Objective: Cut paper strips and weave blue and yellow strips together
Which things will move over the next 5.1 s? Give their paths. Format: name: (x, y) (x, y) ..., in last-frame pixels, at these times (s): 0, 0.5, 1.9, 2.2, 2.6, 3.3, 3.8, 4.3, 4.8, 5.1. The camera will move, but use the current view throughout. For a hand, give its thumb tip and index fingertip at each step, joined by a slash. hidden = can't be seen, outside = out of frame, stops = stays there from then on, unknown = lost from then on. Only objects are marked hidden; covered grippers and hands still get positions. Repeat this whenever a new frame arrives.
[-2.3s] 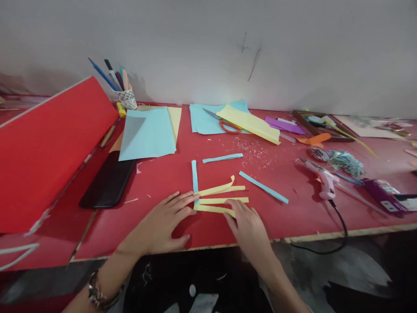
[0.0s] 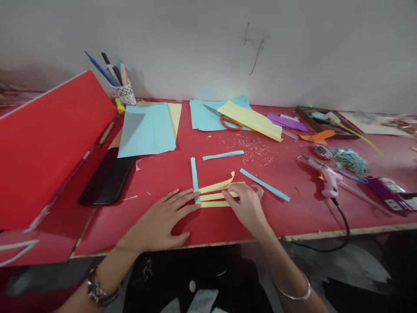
left hand: (185, 230)/(200, 209) (189, 228)/(201, 207) (198, 203)/(205, 188) (199, 202)/(204, 186) (199, 202)/(201, 187) (198, 202)/(199, 195) (198, 202)/(199, 197) (193, 200)/(199, 198) (192, 200)/(201, 193) (192, 201)/(202, 196)
right hand: (225, 190)/(228, 200) (234, 187)/(232, 193) (219, 192)/(214, 187) (216, 192)/(214, 190) (222, 188)/(221, 194) (226, 187)/(226, 194) (237, 188)/(239, 195) (234, 205)/(240, 193) (233, 202)/(237, 185) (239, 201)/(238, 185)

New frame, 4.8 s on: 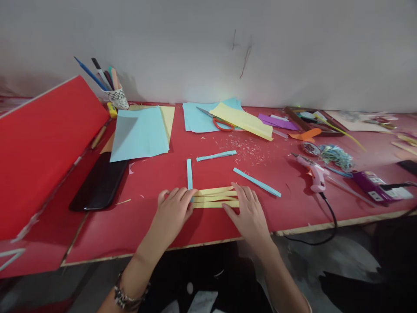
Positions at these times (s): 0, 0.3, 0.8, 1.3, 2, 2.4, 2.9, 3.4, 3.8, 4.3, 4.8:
left hand: (186, 201)/(195, 194) (186, 201)/(196, 196) (208, 210)/(198, 201) (204, 209)/(194, 200) (194, 207)/(196, 187) stops
right hand: (226, 201)/(230, 184) (232, 199)/(230, 184) (225, 193)/(222, 180) (221, 201)/(217, 188) (227, 200)/(222, 183) (233, 202)/(231, 192) (229, 198)/(227, 188) (220, 203)/(217, 191) (227, 201)/(221, 191) (234, 200)/(228, 190) (230, 194)/(227, 190)

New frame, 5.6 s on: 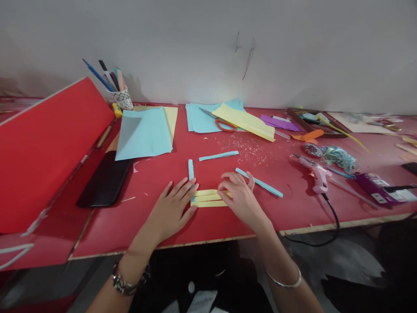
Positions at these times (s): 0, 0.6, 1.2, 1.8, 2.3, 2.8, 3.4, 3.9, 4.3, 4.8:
left hand: (195, 204)/(199, 187) (194, 204)/(200, 188) (193, 204)/(202, 188) (193, 204)/(201, 188) (192, 204)/(201, 188) (194, 204)/(199, 186) (194, 203)/(198, 186) (194, 203)/(199, 186) (194, 204)/(199, 187) (192, 204)/(199, 200)
right hand: (220, 188)/(219, 196) (216, 191)/(218, 196) (225, 192)/(215, 194) (222, 188)/(215, 189) (223, 184)/(218, 185) (228, 188)/(223, 187) (229, 185)/(231, 189) (233, 191)/(240, 193) (233, 190)/(232, 193) (233, 191)/(230, 194)

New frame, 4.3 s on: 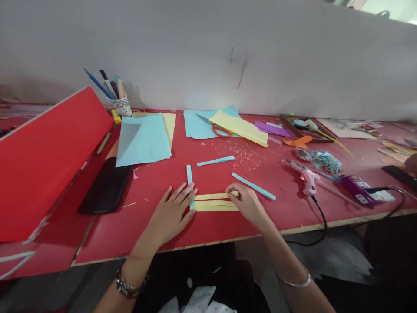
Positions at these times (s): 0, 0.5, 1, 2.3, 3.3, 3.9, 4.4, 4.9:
left hand: (193, 208)/(197, 191) (191, 208)/(198, 204) (190, 207)/(195, 208) (204, 211)/(199, 204) (208, 206)/(199, 205) (199, 202)/(197, 203) (202, 207)/(197, 206) (199, 208)/(199, 205)
right hand: (230, 194)/(229, 196) (230, 195)/(227, 198) (226, 205)/(219, 206) (221, 204)/(216, 195) (228, 201)/(217, 197) (226, 202)/(223, 193) (222, 206)/(215, 194) (209, 203)/(203, 201)

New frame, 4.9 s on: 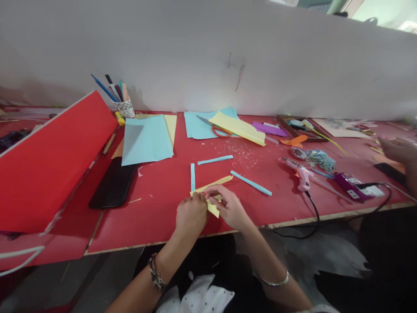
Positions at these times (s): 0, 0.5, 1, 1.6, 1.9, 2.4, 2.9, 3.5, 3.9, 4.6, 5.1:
long blue paper strip: (251, 183) (251, 183) (251, 183) (251, 183) (251, 183) (251, 183) (251, 183) (250, 182) (253, 177) (248, 186) (220, 217)
left hand: (200, 203)/(200, 200) (198, 203)/(199, 201) (200, 200)/(198, 192) (202, 198)/(199, 197) (199, 198)/(199, 198) (204, 199)/(200, 198) (197, 198)/(199, 200) stops
right hand: (209, 197)/(204, 195) (222, 188)/(217, 183) (222, 188)/(217, 190) (212, 193)/(211, 192) (217, 189)/(212, 183) (210, 190)/(208, 187) (228, 174)/(220, 175) (252, 182)/(253, 186) (248, 170)/(248, 182) (245, 187)/(244, 189) (222, 213)/(213, 219)

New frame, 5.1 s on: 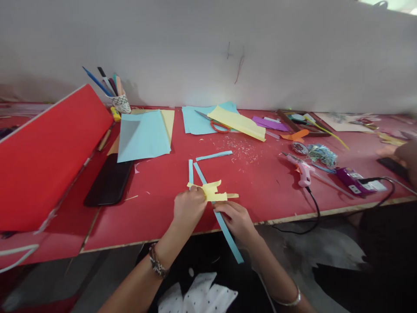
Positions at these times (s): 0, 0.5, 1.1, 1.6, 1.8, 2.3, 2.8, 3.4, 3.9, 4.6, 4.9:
long blue paper strip: (218, 214) (214, 216) (215, 214) (215, 215) (215, 215) (215, 214) (216, 213) (217, 195) (216, 194) (219, 195) (218, 198)
left hand: (196, 196)/(197, 200) (205, 198)/(198, 195) (200, 203)/(194, 200) (194, 201)/(194, 201) (193, 200)/(193, 202) (195, 198)/(196, 199) (188, 194)/(188, 198) (189, 197)/(189, 205) (187, 202)/(202, 196) (211, 196)/(210, 195) (210, 195)/(209, 197)
right hand: (220, 210)/(211, 216) (217, 213)/(211, 220) (218, 214)/(213, 220) (216, 216)/(212, 221) (216, 216)/(212, 220) (218, 214)/(213, 221) (218, 215)/(213, 220) (218, 198)/(217, 201) stops

